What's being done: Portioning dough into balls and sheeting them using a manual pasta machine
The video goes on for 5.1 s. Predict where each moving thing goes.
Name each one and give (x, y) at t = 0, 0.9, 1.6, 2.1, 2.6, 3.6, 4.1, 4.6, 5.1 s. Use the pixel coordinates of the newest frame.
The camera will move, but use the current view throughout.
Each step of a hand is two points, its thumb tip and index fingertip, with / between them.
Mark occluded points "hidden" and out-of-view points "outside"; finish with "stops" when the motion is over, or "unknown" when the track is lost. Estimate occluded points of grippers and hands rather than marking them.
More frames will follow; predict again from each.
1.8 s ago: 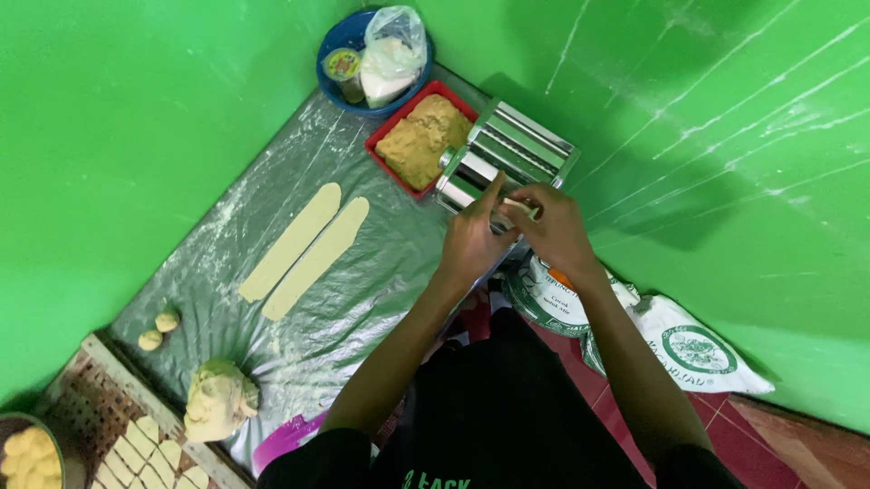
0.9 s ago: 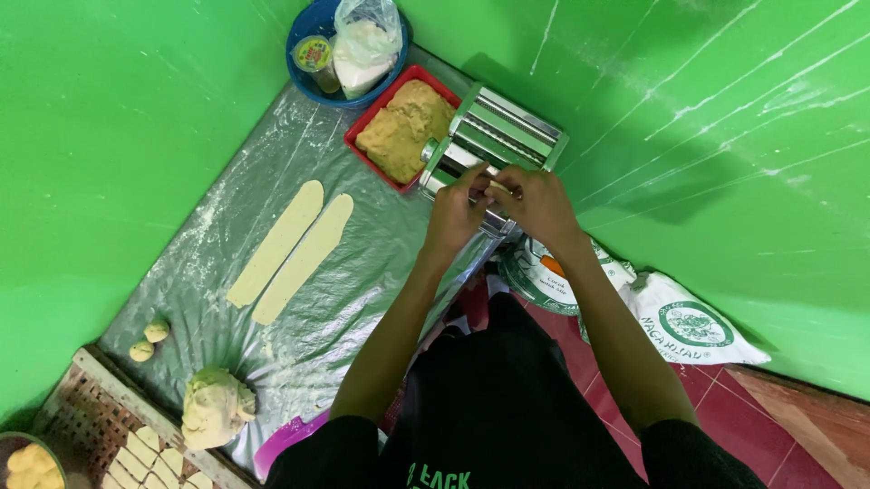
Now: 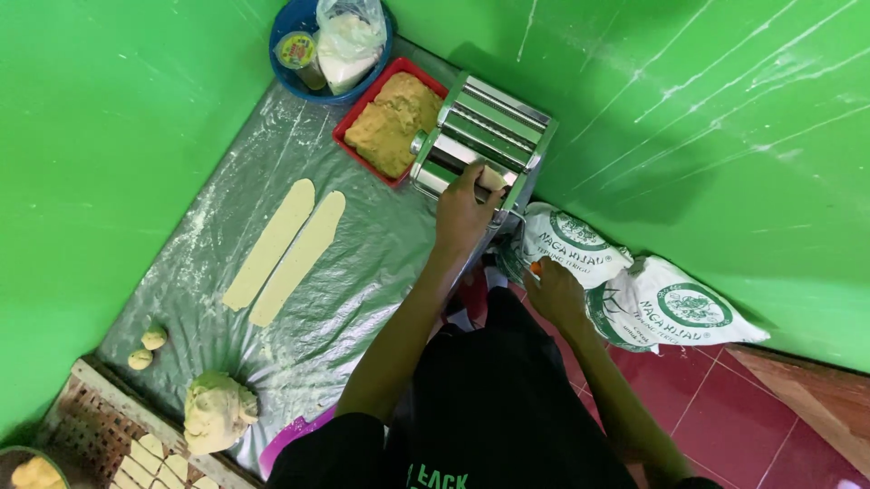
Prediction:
pale yellow dough piece: (491, 179) (482, 199) (482, 199) (482, 199) (482, 199) (467, 232) (463, 240) (455, 235) (449, 233)
pasta machine crank with orange grip: (536, 268) (567, 271) (577, 191) (542, 241) (520, 290) (585, 199) (539, 251) (519, 290) (577, 246)
left hand: (505, 196)/(484, 166) (458, 209)/(468, 233) (465, 201)/(470, 200) (459, 204)/(461, 199) (462, 217)/(461, 212) (445, 228)/(454, 219) (431, 238)/(450, 227) (421, 237)/(443, 226) (413, 243)/(431, 236)
right hand: (525, 272)/(538, 273) (552, 277)/(568, 277) (567, 201)/(582, 203) (541, 242)/(551, 253) (511, 298)/(532, 309) (576, 204)/(591, 211) (538, 254)/(549, 267) (510, 305)/(537, 312) (564, 257)/(581, 254)

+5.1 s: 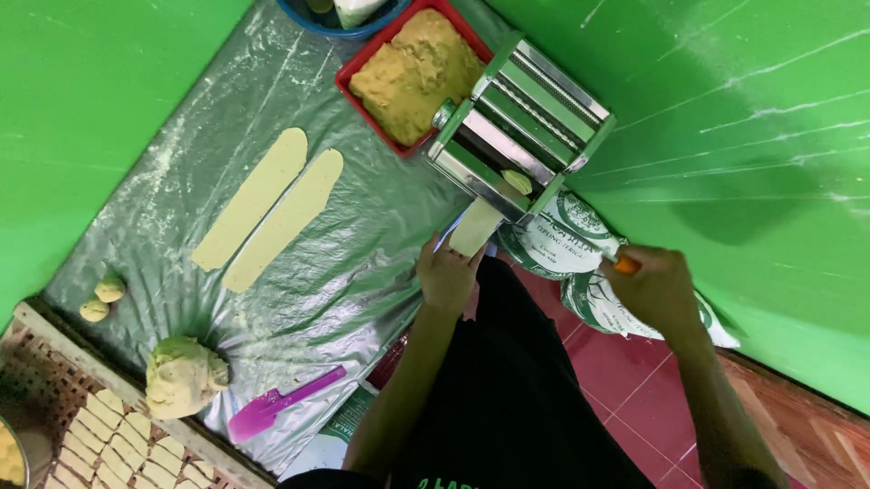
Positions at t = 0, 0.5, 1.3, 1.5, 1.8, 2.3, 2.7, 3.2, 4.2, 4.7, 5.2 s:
pale yellow dough piece: (476, 225) (469, 233) (463, 240) (461, 242) (463, 243) (464, 253) (464, 257) (467, 255) (466, 265) (459, 265) (457, 265)
pasta machine crank with orange grip: (620, 264) (625, 201) (543, 267) (533, 292) (554, 310) (629, 252) (617, 208) (565, 233) (589, 302) (635, 211) (577, 218)
left hand: (433, 233)/(455, 228) (437, 255)/(450, 241) (421, 254)/(436, 254) (418, 256)/(434, 257) (417, 260)/(434, 259) (418, 286)/(441, 270) (415, 286)/(439, 276) (412, 285)/(433, 275) (407, 298)/(427, 296) (401, 307)/(436, 289) (391, 304)/(423, 291)
right hand: (600, 270)/(620, 269) (620, 198)/(628, 213) (532, 271)/(549, 292) (519, 303)/(540, 317) (538, 326)/(553, 331) (613, 255)/(625, 267) (608, 209)/(615, 215) (563, 234)/(566, 250) (571, 311)/(593, 330) (629, 213)/(640, 233) (570, 226)/(577, 235)

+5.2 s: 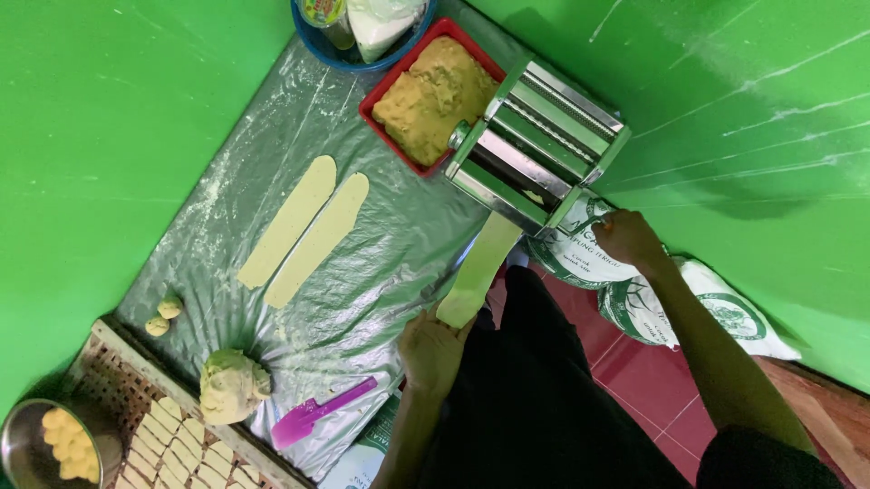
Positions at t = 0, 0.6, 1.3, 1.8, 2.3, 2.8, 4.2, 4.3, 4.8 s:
pale yellow dough piece: (480, 269) (477, 269) (465, 273) (453, 272) (452, 304) (433, 328) (465, 325) (463, 324) (453, 330)
pasta machine crank with orange grip: (604, 221) (568, 296) (671, 220) (672, 235) stops
left hand: (416, 306)/(446, 294) (406, 311)/(436, 294) (427, 333)/(431, 318) (412, 332)/(408, 314) (427, 357)/(430, 336) (404, 412)/(403, 391) (448, 316)/(459, 301) (452, 320)/(457, 304) (451, 338)/(449, 319)
right hand: (597, 229)/(604, 239) (556, 301)/(576, 313) (647, 218)/(674, 227) (635, 233)/(662, 208) (497, 245)/(476, 268) (464, 245)/(458, 247) (464, 326)/(443, 320) (465, 332)/(445, 323) (484, 253)/(472, 298)

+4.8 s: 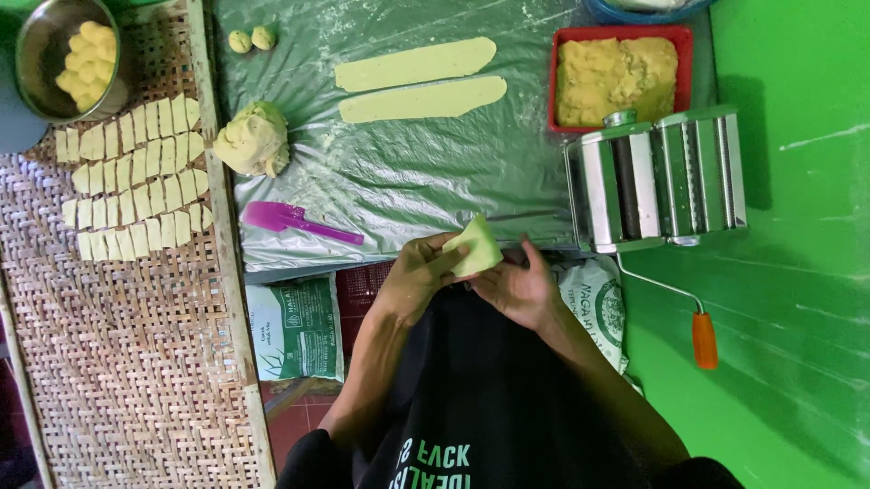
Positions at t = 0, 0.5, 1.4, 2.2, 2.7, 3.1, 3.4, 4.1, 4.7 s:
pale yellow dough piece: (473, 249) (479, 245) (481, 218) (494, 243) (495, 250) (495, 250) (495, 249) (487, 247) (507, 255)
left hand: (469, 251)/(475, 240) (443, 264)/(453, 248) (468, 241)/(478, 220) (476, 240)/(465, 220) (474, 238)/(461, 215) (475, 234)/(465, 216) (466, 233)/(479, 230) (498, 264)/(499, 247) (517, 280)/(511, 269)
right hand: (527, 235)/(485, 258) (512, 226)/(510, 222) (465, 263)/(467, 225) (514, 235)/(512, 222) (506, 243)/(512, 226) (522, 239)/(515, 224) (517, 238)/(508, 217) (497, 250)/(501, 220) (498, 241)/(509, 250)

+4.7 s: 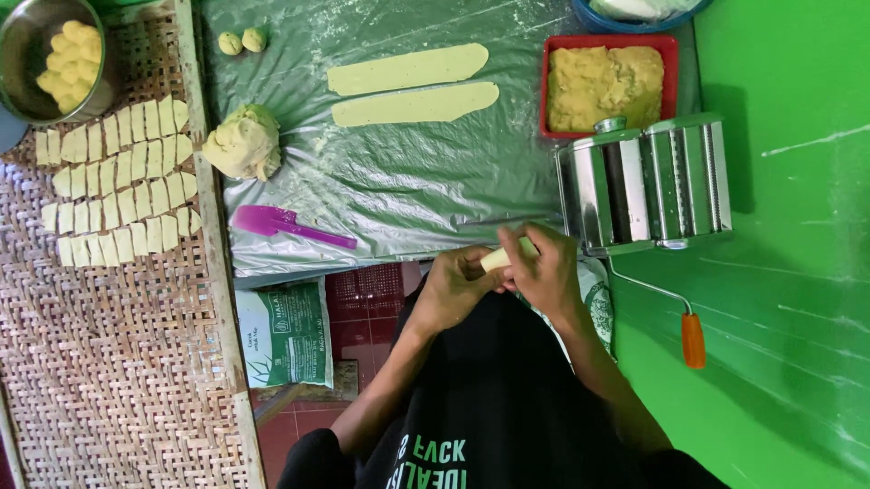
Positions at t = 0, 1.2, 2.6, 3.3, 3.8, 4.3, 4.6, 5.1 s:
pale yellow dough piece: (506, 254) (518, 255) (567, 264) (576, 277) (573, 251) (562, 242) (571, 239) (569, 239)
left hand: (516, 278)/(510, 268) (519, 258)/(512, 252) (564, 266)/(563, 249) (566, 272)/(570, 261) (564, 249)/(570, 233) (562, 233)/(566, 214) (564, 249)/(568, 224) (558, 236)/(561, 224)
right hand: (496, 240)/(507, 249) (553, 226)/(534, 259) (558, 272)/(579, 262) (572, 279)/(581, 276) (569, 252)/(589, 244) (577, 236)/(585, 232) (582, 238)/(592, 232) (573, 240)/(574, 240)

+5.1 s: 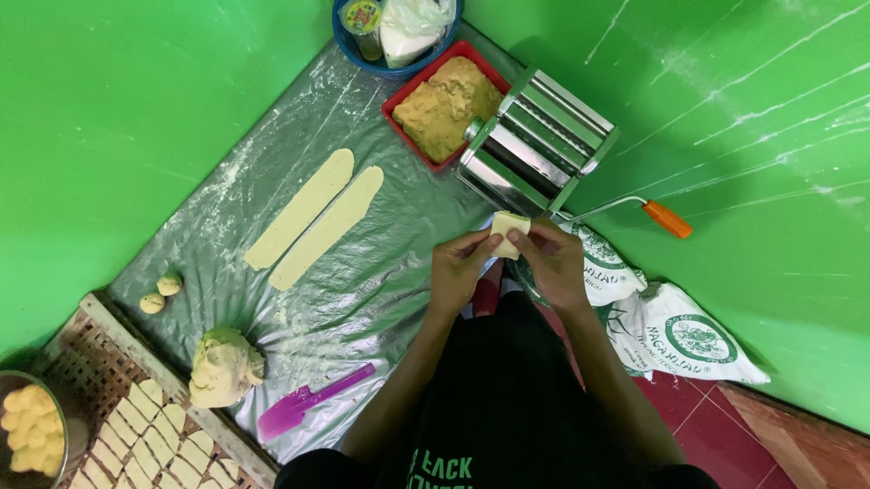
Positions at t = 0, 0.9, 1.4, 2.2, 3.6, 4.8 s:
pale yellow dough piece: (510, 234) (555, 172) (556, 177) (554, 182) (537, 180) (537, 180)
pasta machine crank with orange grip: (657, 212) (657, 212) (657, 212) (657, 212) (588, 231) (552, 287)
left hand: (500, 239)/(496, 229) (541, 179)/(552, 157) (545, 181)/(553, 164) (543, 186)/(549, 174) (482, 198)/(502, 207) (498, 191)/(512, 194)
right hand: (512, 234)/(513, 232) (553, 179)/(565, 172) (552, 186)/(562, 180) (562, 193)/(573, 177) (583, 242)/(593, 228) (543, 291)/(559, 303)

